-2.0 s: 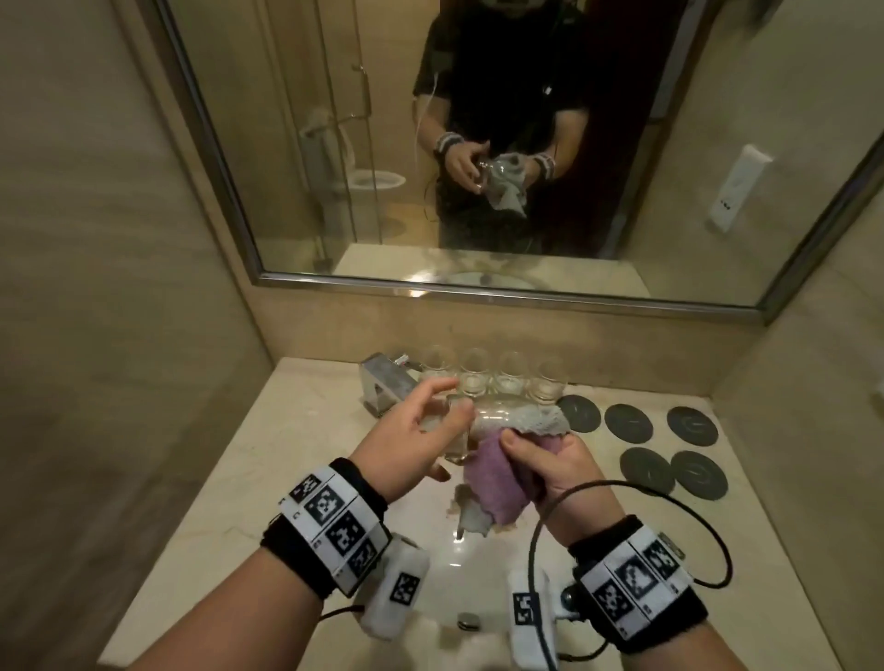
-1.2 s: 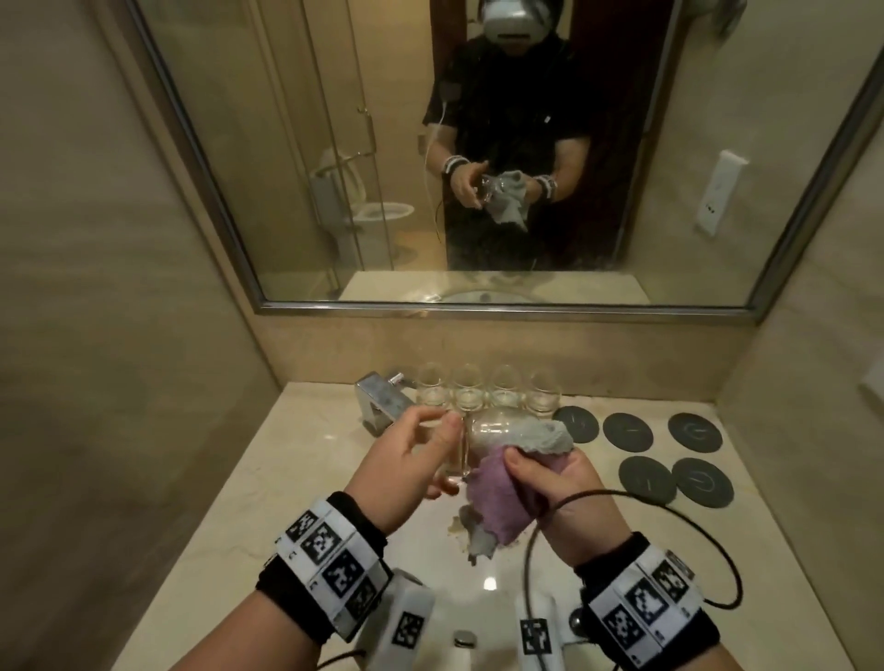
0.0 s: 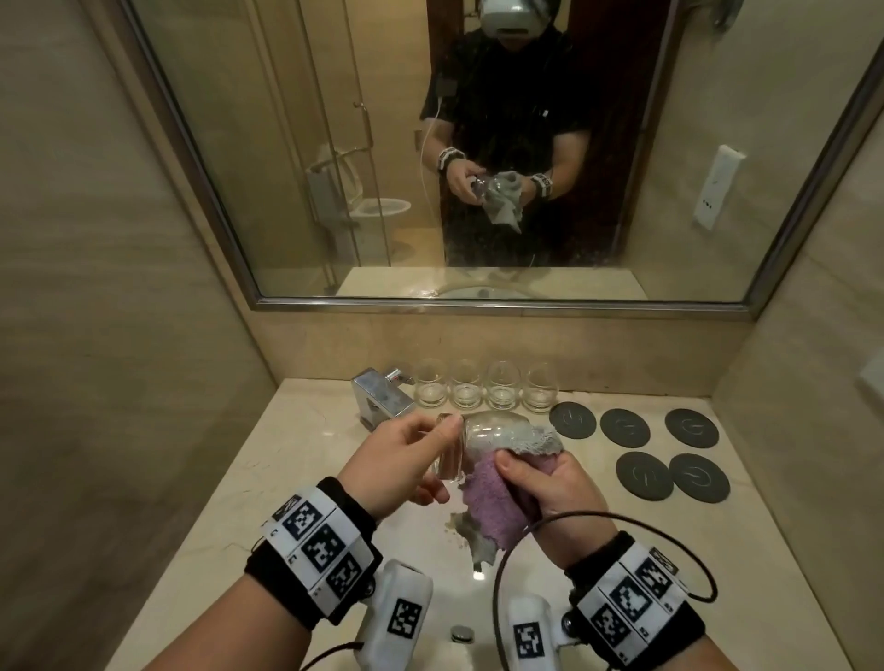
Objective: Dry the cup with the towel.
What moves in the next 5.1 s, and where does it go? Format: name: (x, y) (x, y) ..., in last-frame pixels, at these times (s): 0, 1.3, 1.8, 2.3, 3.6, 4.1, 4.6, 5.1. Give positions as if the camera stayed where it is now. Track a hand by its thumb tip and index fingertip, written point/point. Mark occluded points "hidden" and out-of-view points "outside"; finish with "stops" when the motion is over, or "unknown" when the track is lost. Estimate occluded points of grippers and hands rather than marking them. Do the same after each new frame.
clear drinking glass: (482, 441) (487, 429) (490, 431) (492, 440) (499, 440) (484, 444) (470, 424) (472, 425)
grey and purple towel: (500, 488) (511, 483) (523, 485) (510, 502) (528, 477) (511, 470) (509, 460) (516, 455)
left hand: (459, 415)/(459, 428) (475, 460)/(483, 401) (483, 456)/(483, 400) (490, 470)/(498, 418) (480, 417)/(476, 400) (470, 425)/(468, 416) (475, 447)/(472, 402) (481, 450)/(477, 394)
right hand: (491, 458)/(472, 448) (510, 451)/(481, 435) (504, 451)/(481, 432) (503, 485)/(483, 448) (535, 474)/(522, 417) (507, 435)/(492, 416) (501, 422)/(496, 403) (511, 423)/(507, 402)

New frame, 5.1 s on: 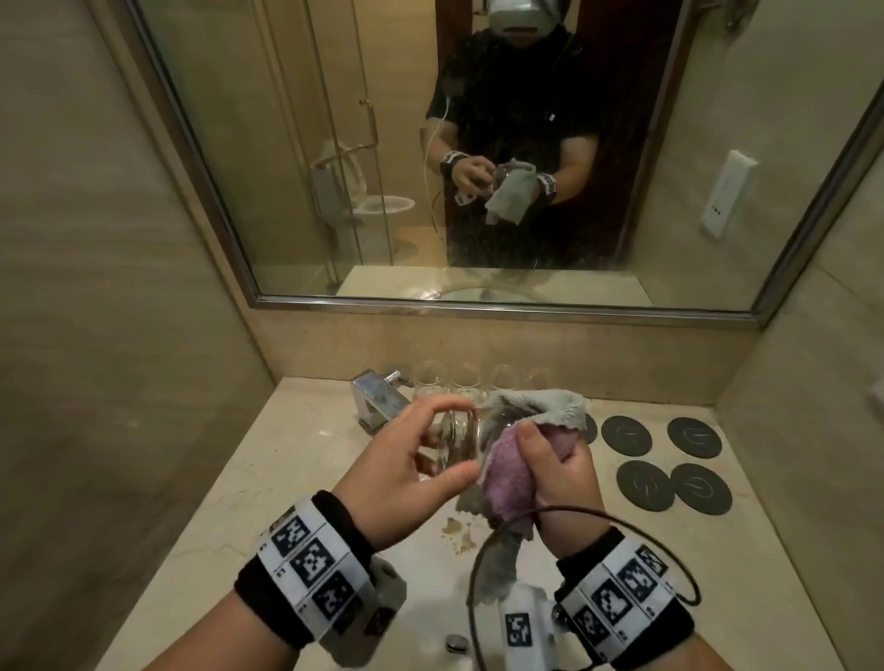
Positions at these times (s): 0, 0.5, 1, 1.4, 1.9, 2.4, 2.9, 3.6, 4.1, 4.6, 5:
clear drinking glass: (471, 436) (483, 441) (479, 441) (475, 442) (462, 446) (468, 443) (472, 449) (472, 442) (468, 451) (464, 464) (511, 418)
grey and purple towel: (517, 468) (525, 459) (518, 471) (515, 470) (507, 483) (510, 483) (517, 465) (520, 464) (513, 487) (513, 459) (503, 486)
left hand: (480, 462)/(477, 403) (467, 418)/(466, 411) (481, 450)/(477, 410) (477, 436)/(471, 412) (482, 467)/(478, 418) (477, 430)/(468, 402) (478, 436)/(467, 414) (481, 442)/(473, 401) (491, 485)/(495, 416) (490, 501)/(495, 426) (463, 443)/(476, 454)
right hand: (512, 436)/(508, 412) (515, 445)/(509, 423) (508, 443)/(498, 422) (500, 447)/(491, 431) (498, 421)/(480, 434) (483, 445)/(490, 444) (485, 466)/(494, 432) (481, 458)/(499, 438) (496, 431)/(475, 435) (463, 518)/(470, 474) (520, 432)/(506, 427)

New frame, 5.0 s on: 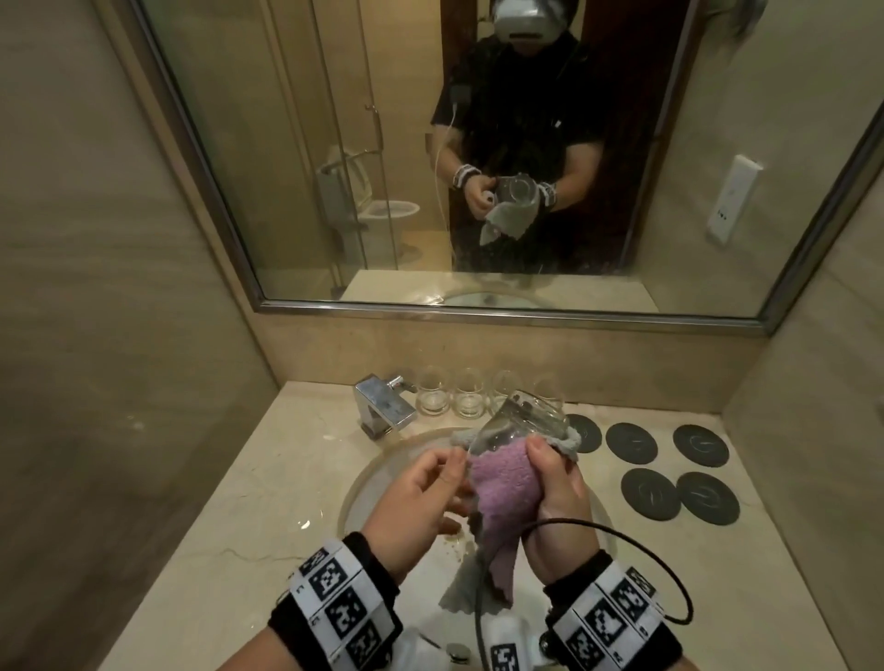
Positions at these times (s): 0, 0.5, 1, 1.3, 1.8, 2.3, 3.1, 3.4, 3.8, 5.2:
clear drinking glass: (512, 426) (486, 433) (492, 463) (477, 452) (479, 471) (473, 449) (462, 465) (464, 457) (471, 467) (480, 479)
grey and purple towel: (504, 495) (531, 462) (545, 470) (527, 471) (525, 470) (523, 457) (515, 449) (514, 483) (518, 480) (523, 510)
left hand: (463, 452)/(478, 462) (497, 468)/(464, 415) (500, 514)/(472, 412) (505, 507)/(474, 403) (488, 442)/(482, 432) (477, 465)/(459, 407) (470, 434)/(463, 408) (482, 452)/(469, 399) (483, 453)/(471, 415) (507, 518)/(504, 436)
right hand: (521, 441)/(508, 435) (538, 454)/(512, 413) (623, 416)/(495, 426) (522, 449)/(511, 407) (510, 464)/(516, 452) (496, 464)/(511, 433) (488, 444)/(507, 430) (500, 432)/(499, 434) (502, 446)/(511, 442) (504, 458)/(502, 464)

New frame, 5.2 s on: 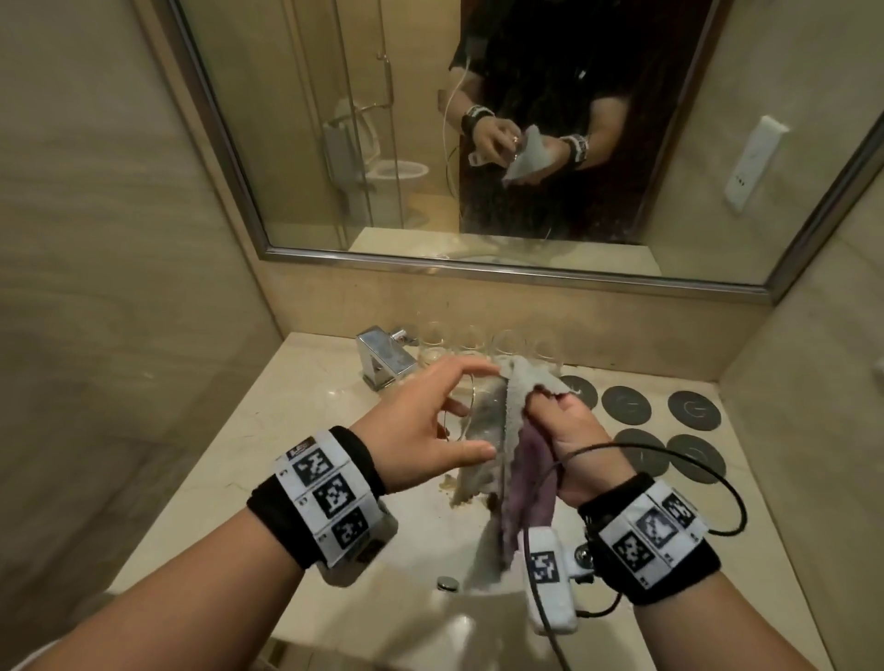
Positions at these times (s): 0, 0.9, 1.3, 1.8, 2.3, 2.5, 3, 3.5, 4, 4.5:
clear drinking glass: (478, 412) (466, 408) (471, 406) (469, 401) (479, 417) (466, 397) (479, 413) (477, 418) (460, 416) (474, 417)
grey and purple towel: (517, 445) (515, 418) (520, 418) (522, 403) (519, 452) (516, 415) (520, 442) (520, 455) (536, 438) (485, 486)
left hand: (501, 449)/(503, 373) (482, 401)/(478, 353) (483, 405)/(474, 355) (497, 406)/(476, 373) (499, 461)/(513, 376) (488, 418)/(477, 351) (496, 439)/(493, 364) (498, 444)/(481, 377) (442, 421)/(452, 408) (448, 424)/(472, 416)
right hand: (502, 396)/(499, 403) (496, 417)/(502, 420) (505, 406)/(501, 392) (506, 408)/(503, 411) (501, 383)/(479, 400) (503, 411)/(496, 412) (503, 381)/(501, 389) (509, 382)/(495, 402) (541, 381)/(531, 393) (474, 409)/(470, 447)

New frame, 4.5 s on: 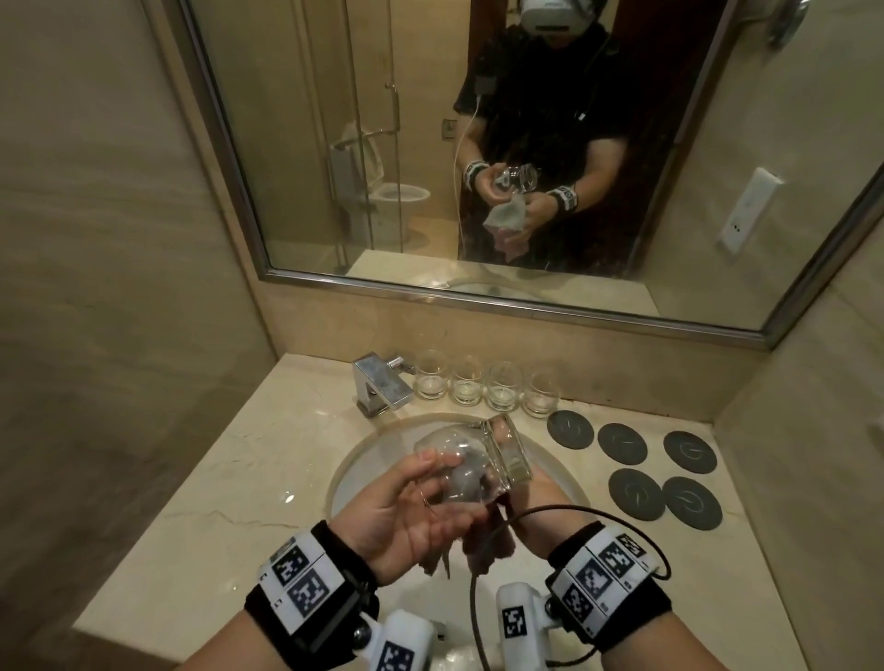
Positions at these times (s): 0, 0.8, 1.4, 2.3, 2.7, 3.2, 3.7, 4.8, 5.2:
clear drinking glass: (474, 462) (512, 441) (594, 401) (575, 404) hidden hidden hidden (579, 412) (579, 412)
grey and purple towel: (482, 533) (471, 494) (449, 432) (446, 425) (436, 421) (412, 426) (424, 424) (463, 413) (466, 502)
clear drinking glass: (541, 392) (541, 392) (541, 392) (541, 392) (541, 392) (543, 382) (541, 347) (458, 398) (470, 433)
left hand: (449, 472)/(471, 458) (481, 419)/(475, 424) (440, 389)/(451, 402) (435, 388)/(445, 400) (423, 385)/(433, 398) (398, 396)/(412, 407) (414, 391)/(428, 405) (435, 374)/(458, 394) (467, 413)/(478, 423)
right hand: (473, 450)/(467, 490) (538, 432)/(544, 412) (577, 401)/(603, 387) (559, 411)/(582, 391) (534, 398)/(546, 387) (535, 395)/(533, 404) (536, 362)/(533, 370) (453, 446)/(466, 418) (462, 454)/(464, 447)

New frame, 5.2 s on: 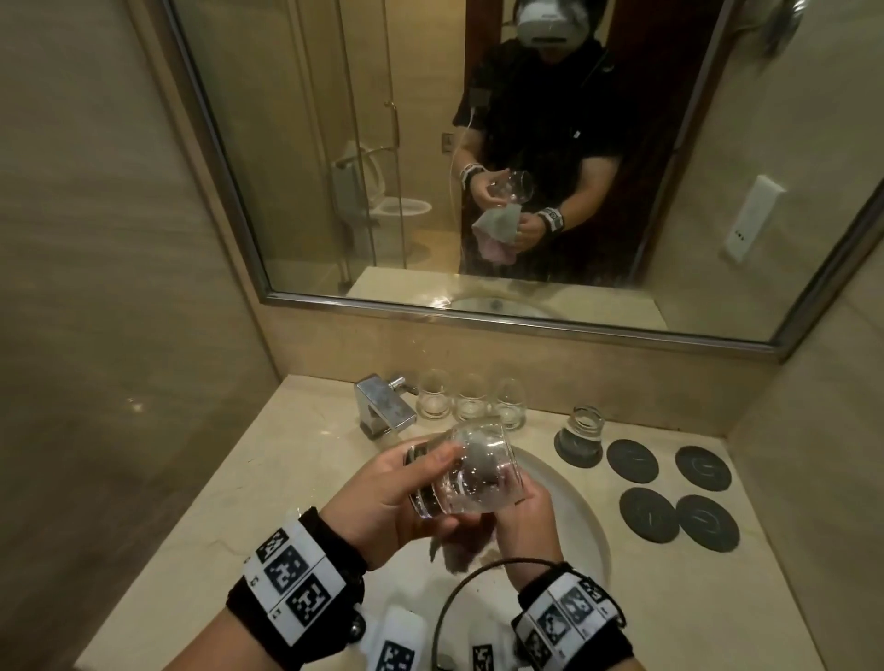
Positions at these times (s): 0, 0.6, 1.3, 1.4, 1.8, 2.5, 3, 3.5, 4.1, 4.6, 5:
grey and purple towel: (468, 534) (538, 516) (540, 537) (538, 539) (537, 501) (505, 514) (487, 531) (485, 525) (497, 536) (491, 525) (495, 528)
clear drinking glass: (466, 470) (401, 454) (429, 475) (431, 477) (427, 468) (438, 481) (449, 494) (450, 500) (472, 482) stops
left hand: (463, 447)/(477, 454) (422, 477)/(393, 418) (443, 491)/(421, 447) (445, 494)/(422, 451) (436, 483)/(419, 442) (449, 496)/(431, 452) (464, 496)/(448, 469) (446, 469)/(444, 477) (451, 478)/(443, 444) (442, 498)/(434, 440) (438, 491)/(437, 443)
right hand: (462, 484)/(464, 476) (554, 513)/(543, 476) (560, 472)/(523, 474) (561, 481)/(522, 480) (584, 448)/(533, 451) (497, 510)/(488, 500) (441, 562)/(438, 492) (444, 551)/(440, 536) (467, 532)/(464, 500) (460, 516)/(466, 513) (489, 534)/(468, 510)

